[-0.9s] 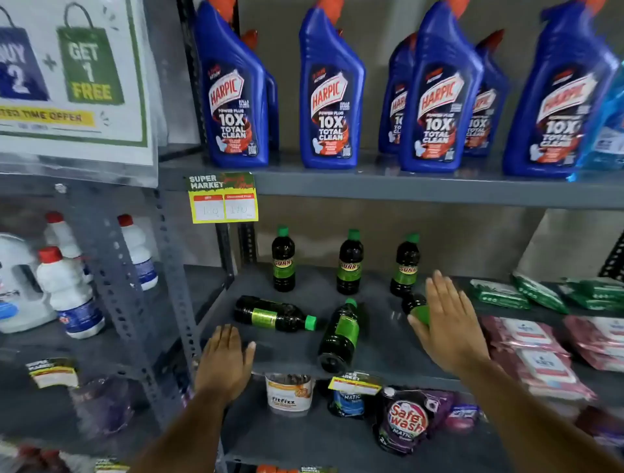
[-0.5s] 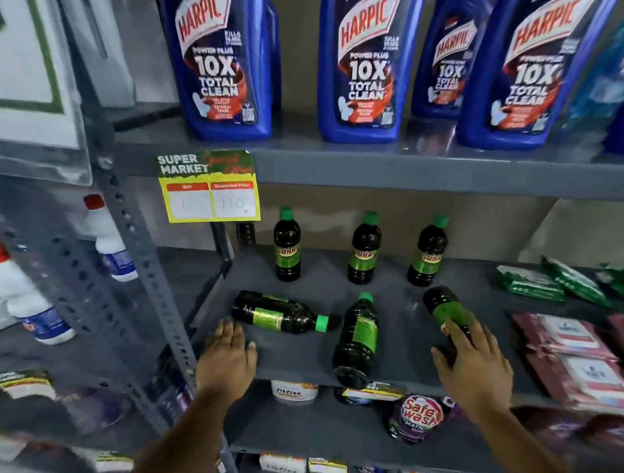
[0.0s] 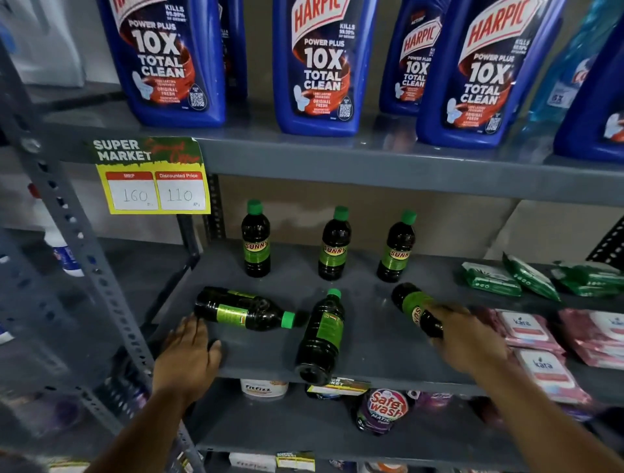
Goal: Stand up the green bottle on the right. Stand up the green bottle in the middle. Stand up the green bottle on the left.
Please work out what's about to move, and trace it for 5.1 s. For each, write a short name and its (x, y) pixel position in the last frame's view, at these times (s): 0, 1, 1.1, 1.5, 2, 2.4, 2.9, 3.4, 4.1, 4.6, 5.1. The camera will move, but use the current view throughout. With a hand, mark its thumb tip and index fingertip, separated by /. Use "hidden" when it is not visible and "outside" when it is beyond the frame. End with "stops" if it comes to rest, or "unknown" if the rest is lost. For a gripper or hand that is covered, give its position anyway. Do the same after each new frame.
dark Sunny bottle with green cap and label: (420, 309) (420, 295) (419, 293) (415, 293) stops
dark Sunny bottle with green cap and label: (322, 337) (322, 337) (322, 337) (322, 337) (318, 336) (334, 286) (342, 290) stops
dark Sunny bottle with green cap and label: (242, 310) (242, 310) (242, 310) (242, 310) (242, 310) (242, 310) (242, 310) (242, 310) (243, 311) (250, 283) (260, 285)
right hand: (430, 339)/(424, 303) (394, 306)/(431, 286) (396, 307)/(430, 287) (385, 322)/(422, 300) (299, 325)/(331, 319) (315, 303)/(346, 267) (323, 315)/(348, 281) (322, 320)/(357, 292) (279, 326)/(275, 300) (233, 273)/(249, 234) (245, 322)/(261, 284)

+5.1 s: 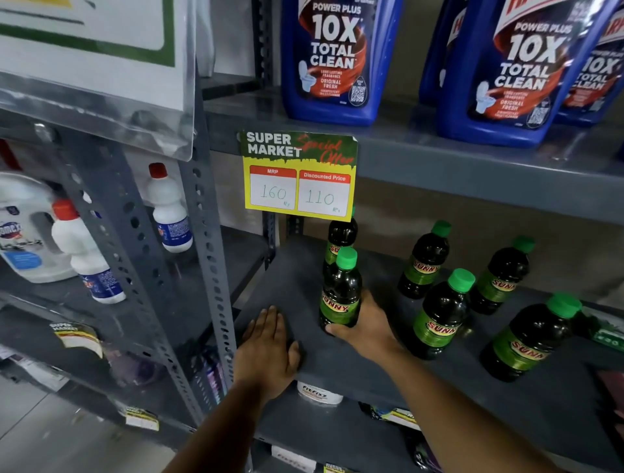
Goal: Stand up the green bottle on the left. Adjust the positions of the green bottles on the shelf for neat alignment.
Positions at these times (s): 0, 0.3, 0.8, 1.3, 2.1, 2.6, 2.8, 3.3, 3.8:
dark Sunny bottle with green cap and label: (441, 315) (441, 315) (441, 315) (441, 315) (437, 313) (431, 345) (431, 347) (434, 351) (434, 351)
dark Sunny bottle with green cap and label: (340, 293) (337, 292) (332, 317) (324, 332) (322, 329) (322, 329) (322, 329) (322, 329) (321, 324)
right hand: (325, 330)/(344, 293) (326, 327)/(339, 296) (323, 357)/(336, 323) (313, 380)/(332, 327) (408, 345)/(439, 314) (401, 382)/(429, 346) (401, 385)/(427, 350) (392, 401)/(445, 369) (316, 368)/(330, 337)

